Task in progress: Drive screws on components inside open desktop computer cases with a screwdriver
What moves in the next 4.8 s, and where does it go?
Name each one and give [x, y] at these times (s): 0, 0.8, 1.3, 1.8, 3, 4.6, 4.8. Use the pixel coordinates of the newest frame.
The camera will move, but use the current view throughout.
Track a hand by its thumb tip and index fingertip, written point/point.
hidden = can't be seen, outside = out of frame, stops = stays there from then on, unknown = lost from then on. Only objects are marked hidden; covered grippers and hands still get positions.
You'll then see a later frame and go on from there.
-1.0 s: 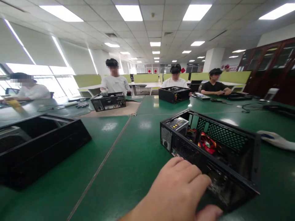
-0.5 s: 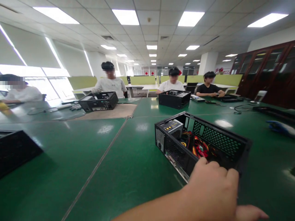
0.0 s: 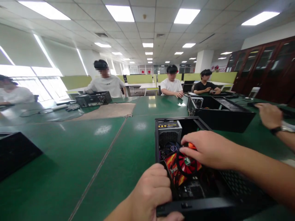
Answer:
black computer case with black CPU fan and red graphics card: [203, 172] [197, 164] [197, 164] [196, 164] [195, 165] [50, 162] [69, 157]
large black computer case with blue motherboard and red card: [219, 114] [219, 114] [219, 114] [219, 114] [219, 114] [227, 140] [232, 154]
orange-handled screwdriver: [191, 146] [184, 133] [187, 131] [187, 130] [174, 135] [206, 129] [194, 145]
left hand: outside/[165, 212] [173, 198]/[163, 210] unknown
right hand: [180, 151]/[180, 148] [179, 136]/[178, 134] [185, 130]/[179, 127] [185, 130]/[180, 126] [175, 135]/[167, 130] [203, 133]/[203, 134] [193, 149]/[195, 151]

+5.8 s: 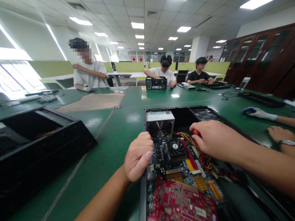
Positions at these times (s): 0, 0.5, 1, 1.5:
orange-handled screwdriver: [195, 133] [193, 132] [189, 145] [185, 139]
right hand: [193, 135]/[191, 136] [192, 136]/[188, 137] [190, 148]/[185, 149] [183, 142]/[181, 140]

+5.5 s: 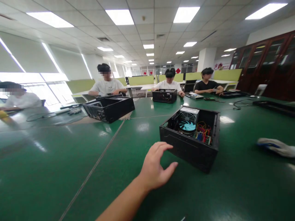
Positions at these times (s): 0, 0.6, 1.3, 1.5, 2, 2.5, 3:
black computer case with turquoise fan: [191, 136] [194, 139] [175, 171] [172, 171] [170, 170] [168, 172] [162, 176]
orange-handled screwdriver: hidden hidden [183, 147] [179, 150] [178, 151] [177, 155] [149, 160]
left hand: [175, 162]/[172, 148] [187, 148]/[175, 143] outside outside [178, 214]/outside outside outside

